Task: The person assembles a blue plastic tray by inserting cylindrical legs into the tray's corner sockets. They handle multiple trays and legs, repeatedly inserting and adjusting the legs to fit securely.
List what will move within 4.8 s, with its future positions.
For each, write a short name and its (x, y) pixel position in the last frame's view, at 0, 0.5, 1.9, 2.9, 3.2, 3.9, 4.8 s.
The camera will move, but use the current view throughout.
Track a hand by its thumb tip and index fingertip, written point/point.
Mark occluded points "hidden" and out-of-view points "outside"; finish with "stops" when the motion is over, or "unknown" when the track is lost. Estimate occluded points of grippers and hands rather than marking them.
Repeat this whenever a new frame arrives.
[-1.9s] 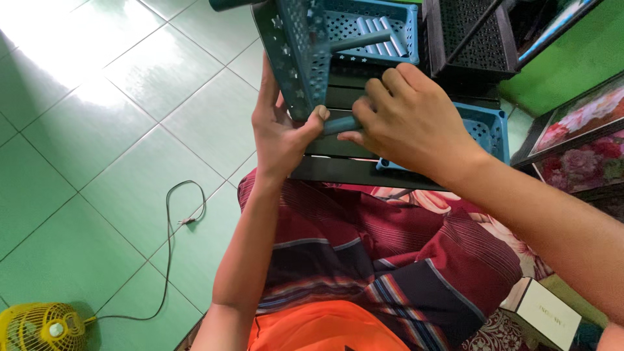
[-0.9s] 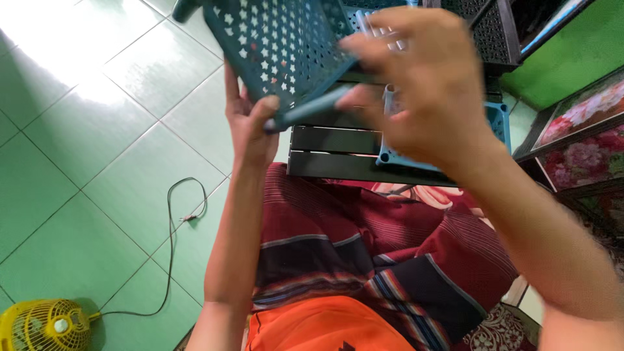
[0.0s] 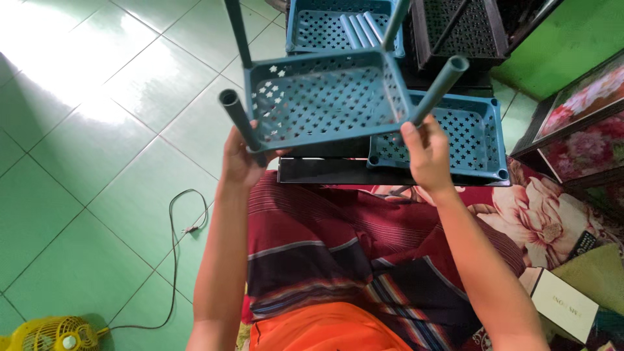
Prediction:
blue perforated tray with legs: (327, 99) (276, 95) (198, 96) (275, 40) (307, 35) (336, 25) (334, 22)
blue perforated tray with capped corners: (343, 29) (343, 29) (339, 17) (425, 96) (447, 97) (431, 102) (392, 124)
bunch of blue plastic legs: (363, 31) (363, 31) (363, 19) (456, 100) (473, 109) (457, 111) (417, 117)
blue cylindrical leg: (242, 119) (187, 138) (127, 160) (210, 55) (259, 48) (333, 53) (319, 42)
left hand: (248, 121)/(269, 118) (201, 135)/(219, 119) (143, 153)/(155, 137) (210, 65)/(229, 61) (252, 59)/(262, 59) (312, 59)/(314, 80) (325, 151)/(329, 118)
right hand: (405, 127)/(400, 121) (371, 134)/(371, 114) (347, 50)/(347, 49) (443, 152)/(435, 144) (459, 158)/(451, 149) (441, 167)/(434, 155) (392, 139)/(440, 93)

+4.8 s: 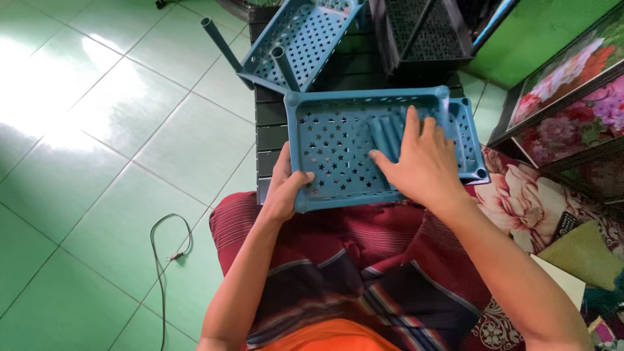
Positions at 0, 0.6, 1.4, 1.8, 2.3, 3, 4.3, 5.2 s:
blue perforated tray with capped corners: (371, 146) (369, 146) (315, 136) (301, 160) (294, 170) (354, 162) (405, 132) (405, 132)
blue perforated tray with open corner sockets: (464, 141) (464, 141) (464, 141) (451, 131) (564, 125) (621, 130) (433, 100) (392, 97)
bunch of blue plastic legs: (395, 135) (397, 132) (486, 142) (485, 142) (538, 144) (600, 155) (554, 152) hidden
left hand: (308, 175)/(308, 140) (314, 177)/(308, 138) (244, 188)/(239, 152) (228, 204)/(228, 172) (228, 199)/(230, 176) (290, 182)/(280, 180) (334, 130)/(323, 123) (298, 141)/(286, 134)
right hand: (374, 156)/(417, 107) (394, 154)/(416, 118) (469, 137)/(477, 140) (465, 143)/(471, 141) (511, 148)/(528, 148) (571, 166)/(598, 171) (538, 145)/(536, 131) (485, 110)/(464, 110)

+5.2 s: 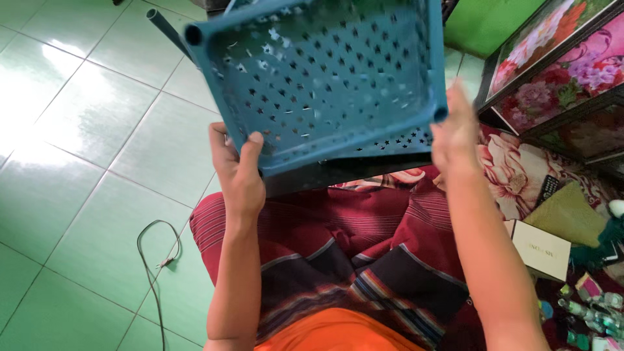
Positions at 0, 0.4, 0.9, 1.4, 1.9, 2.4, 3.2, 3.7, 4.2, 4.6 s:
blue perforated tray with legs: (234, 6) (234, 6) (261, 29) (280, 13) (279, 5) (276, 5) (283, 5) outside stops
blue perforated tray with open corner sockets: (322, 83) (397, 112) (448, 89) (448, 96) (444, 98) (406, 100) (419, 103) (411, 109) (319, 57) (252, 47)
blue cylindrical leg: (243, 58) (243, 58) (248, 65) (295, 39) (312, 22) (301, 2) (334, 8) outside stops
left hand: (257, 135)/(244, 129) (280, 138)/(281, 142) (235, 66)/(241, 81) (261, 49)/(254, 58) (270, 38)/(271, 54) (286, 68)/(261, 12) (301, 60)/(296, 51) (295, 75)/(284, 62) (310, 115)/(292, 84) (263, 112)/(244, 84)
right hand: (453, 80)/(434, 82) (476, 116)/(454, 112) (513, 126)/(486, 117) (514, 131)/(492, 117) (510, 134)/(488, 121) (481, 125)/(458, 120) (490, 130)/(467, 121) (483, 131)/(459, 122) (414, 86)/(383, 80) (412, 114)/(401, 113)

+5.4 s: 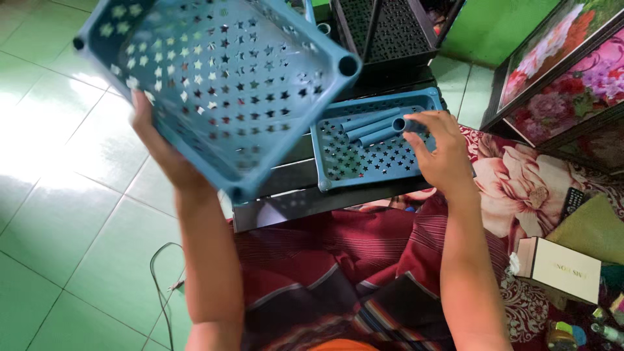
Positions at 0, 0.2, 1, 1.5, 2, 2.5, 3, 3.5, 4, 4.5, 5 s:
blue perforated tray with open corner sockets: (219, 83) (221, 77) (229, 106) (233, 111) (268, 109) (295, 101) (268, 100) (287, 98) (287, 98) (293, 99) (296, 99)
blue cylindrical leg: (409, 126) (413, 122) (473, 117) (471, 118) (455, 115) (456, 124) (411, 166) (424, 173) (416, 176) (399, 173) (377, 183)
left hand: (139, 97)/(170, 74) (117, 53)/(156, 48) (145, 112)/(177, 88) (152, 117)/(185, 98) (189, 117)/(230, 94) (259, 191)/(270, 111) (305, 182)/(236, 100) (318, 181)/(259, 101) (316, 183)/(261, 98) (320, 171)/(268, 89) (317, 172)/(271, 91)
right hand: (407, 135)/(409, 118) (407, 130)/(412, 112) (486, 115)/(487, 107) (464, 118)/(446, 117) (465, 129)/(426, 113) (459, 139)/(430, 115) (398, 175)/(482, 116) (440, 167)/(472, 142) (430, 168)/(458, 141) (407, 172)/(438, 147) (383, 190)/(418, 158)

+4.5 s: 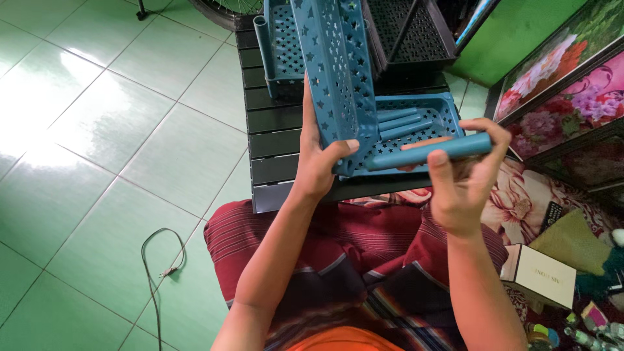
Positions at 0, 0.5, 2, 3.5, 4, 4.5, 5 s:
blue perforated tray with open corner sockets: (336, 78) (338, 78) (344, 90) (334, 180) (330, 180) (324, 179) (328, 183)
blue cylindrical leg: (426, 153) (406, 160) (386, 202) (406, 117) (402, 124) (399, 120) (405, 128)
left hand: (353, 147)/(311, 67) (349, 148)/(313, 70) (349, 164)/(336, 100) (354, 80)/(359, 104) (357, 88)/(357, 107) (340, 84)/(351, 103) (342, 93)/(353, 105)
right hand: (436, 151)/(463, 133) (412, 166)/(445, 141) (397, 210)/(394, 190) (391, 139)/(419, 122) (386, 139)/(424, 114) (396, 139)/(422, 102) (392, 149)/(426, 132)

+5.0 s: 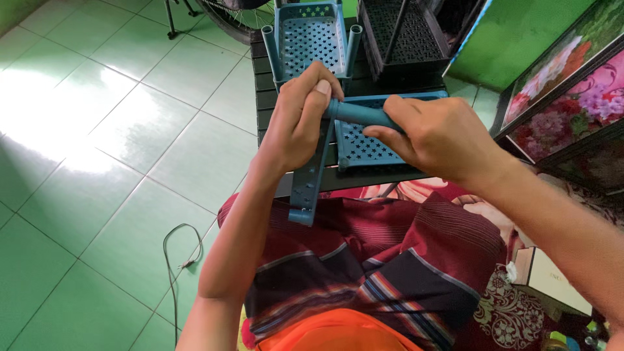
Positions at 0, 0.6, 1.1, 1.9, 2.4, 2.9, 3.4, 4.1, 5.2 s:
blue perforated tray with open corner sockets: (312, 166) (309, 167) (306, 167) (290, 139) (376, 103) (364, 101) (340, 95) (319, 89) (300, 90)
blue cylindrical leg: (380, 117) (372, 119) (365, 120) (152, 73) (310, 2) outside (276, 1) (254, 15) outside
left hand: (319, 85)/(332, 97) (319, 92)/(331, 104) (304, 100)/(321, 108) (170, 106)/(188, 100) (335, 132)/(327, 109) (367, 151)/(355, 129) (348, 145)/(338, 117) (326, 137)/(320, 110) (318, 139)/(297, 107)
right hand: (369, 136)/(400, 120) (359, 136)/(396, 122) (358, 137)/(384, 120) (400, 127)/(369, 131) (468, 133)/(440, 132) (454, 138)/(424, 136) (405, 161)/(405, 159) (385, 153)/(393, 115) (487, 103)/(469, 109)

